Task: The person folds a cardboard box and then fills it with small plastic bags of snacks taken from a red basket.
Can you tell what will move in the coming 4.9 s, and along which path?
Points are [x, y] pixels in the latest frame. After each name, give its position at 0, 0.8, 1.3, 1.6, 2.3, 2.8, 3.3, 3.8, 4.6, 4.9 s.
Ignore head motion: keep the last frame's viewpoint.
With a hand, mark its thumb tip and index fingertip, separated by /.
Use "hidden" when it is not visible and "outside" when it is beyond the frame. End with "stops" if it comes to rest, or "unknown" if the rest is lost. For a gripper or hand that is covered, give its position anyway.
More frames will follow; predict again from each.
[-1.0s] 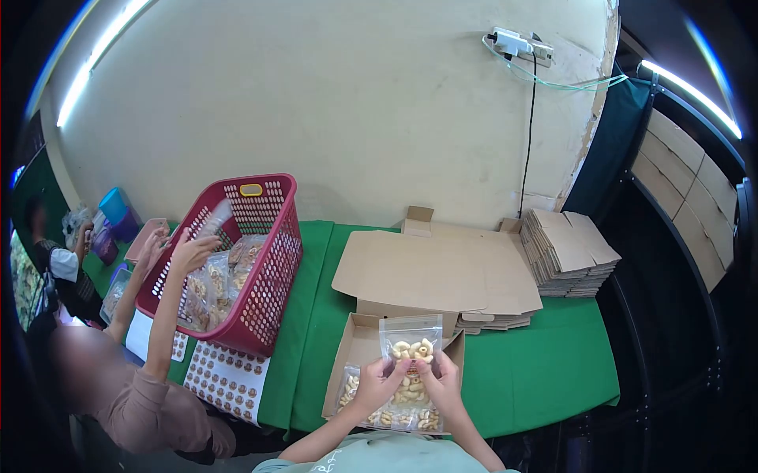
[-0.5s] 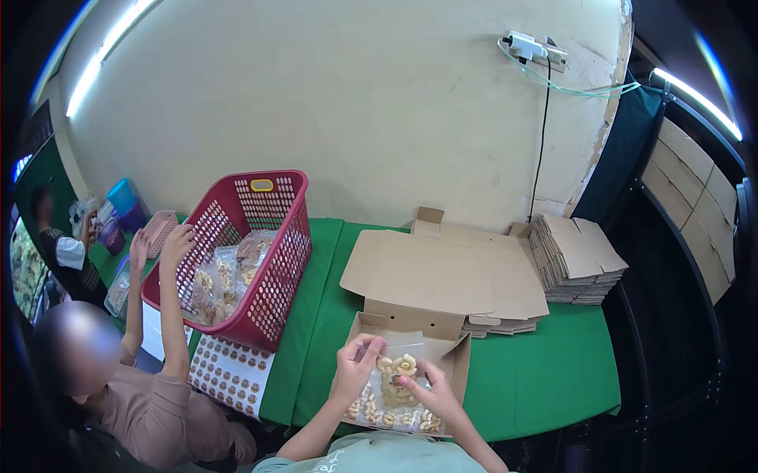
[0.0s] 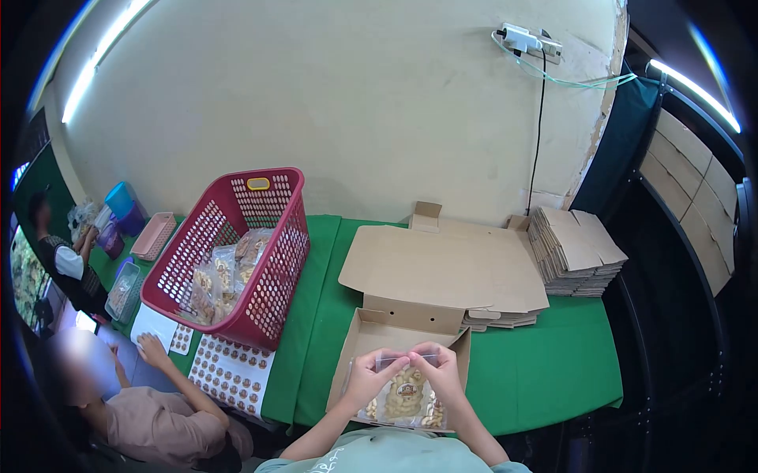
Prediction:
clear zip bag of cashews: [405, 387] [405, 377] [395, 373] [374, 370] [362, 377] [343, 385] [331, 387] [324, 369] [360, 366] [364, 366]
left hand: [405, 360]/[406, 356] [391, 369]/[390, 364] [374, 365]/[374, 360] [357, 351]/[356, 350] [353, 371]/[354, 365] [341, 372]/[342, 367] [324, 371]/[324, 367] [303, 365]/[301, 366] [333, 366]/[331, 364] [361, 387]/[360, 383]
right hand: [412, 355]/[410, 355] [415, 367]/[417, 363] [418, 370]/[421, 366] [401, 373]/[405, 372] [364, 366]/[375, 344] [345, 372]/[343, 367] [329, 367]/[330, 365] [326, 358]/[326, 354] [375, 344]/[376, 340] [382, 375]/[380, 366]

